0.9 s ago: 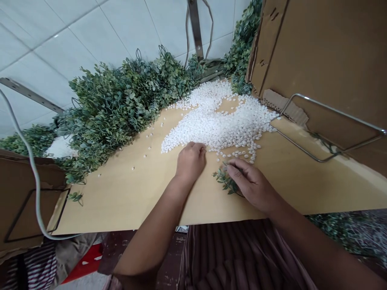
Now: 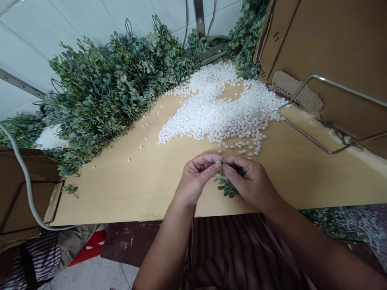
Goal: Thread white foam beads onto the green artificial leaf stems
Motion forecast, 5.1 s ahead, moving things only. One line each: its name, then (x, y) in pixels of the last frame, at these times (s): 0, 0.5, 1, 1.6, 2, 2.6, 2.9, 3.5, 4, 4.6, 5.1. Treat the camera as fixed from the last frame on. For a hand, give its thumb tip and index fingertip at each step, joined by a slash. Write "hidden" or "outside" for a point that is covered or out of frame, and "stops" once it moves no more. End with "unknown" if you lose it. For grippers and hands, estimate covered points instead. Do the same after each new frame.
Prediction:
green artificial leaf sprig: (228, 180) (229, 181) (228, 180) (230, 180) (230, 180) (227, 180) (231, 175) (232, 196) (247, 191) (239, 185) (230, 197)
white foam bead: (218, 163) (219, 162) (218, 162) (221, 164) (221, 164) (220, 162) (223, 158) (262, 214) (289, 202) (242, 174) (215, 191)
left hand: (223, 165)/(221, 160) (222, 162)/(224, 157) (222, 162)/(220, 157) (224, 165)/(222, 159) (223, 165)/(222, 159) (215, 162)/(217, 155) (223, 175)/(223, 176) (222, 168)/(220, 168) (219, 156)/(223, 149) (223, 164)/(220, 156) (220, 168)/(215, 163)
right hand: (223, 166)/(223, 176) (224, 166)/(221, 173) (223, 167)/(221, 173) (226, 167)/(224, 174) (225, 168)/(225, 174) (223, 165)/(221, 171) (221, 164)/(223, 166) (217, 176)/(219, 171) (236, 165)/(231, 170) (229, 170)/(238, 182) (223, 173)/(234, 188)

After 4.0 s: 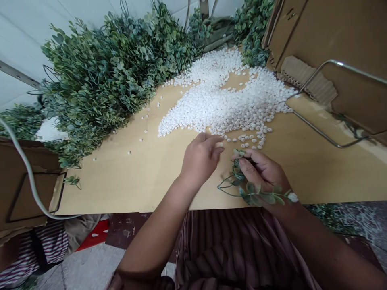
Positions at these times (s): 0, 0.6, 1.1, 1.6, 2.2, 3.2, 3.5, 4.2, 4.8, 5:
green artificial leaf sprig: (248, 185) (241, 179) (231, 191) (230, 194) (232, 194) (235, 190) (238, 193) (236, 196) (236, 195) (236, 191)
white foam bead: (293, 197) (244, 168) (215, 184) (216, 193) (219, 191) (225, 183) (235, 185) (227, 190) (227, 189) (229, 183)
white foam bead: hidden (218, 155) (216, 160) (215, 161) (216, 162) hidden hidden (217, 162) stops
left hand: (220, 149)/(224, 142) (224, 157)/(222, 149) (221, 161)/(216, 156) (221, 162)/(215, 158) (220, 162)/(215, 158) (229, 169)/(222, 165) (222, 167)/(218, 161) stops
right hand: (238, 159)/(233, 164) (231, 163)/(240, 176) (224, 167)/(235, 182) (222, 168)/(226, 180) (221, 170)/(231, 184) (224, 168)/(229, 180) (222, 169)/(226, 180) (223, 171)/(228, 183) (223, 171)/(234, 183) (221, 170)/(233, 182)

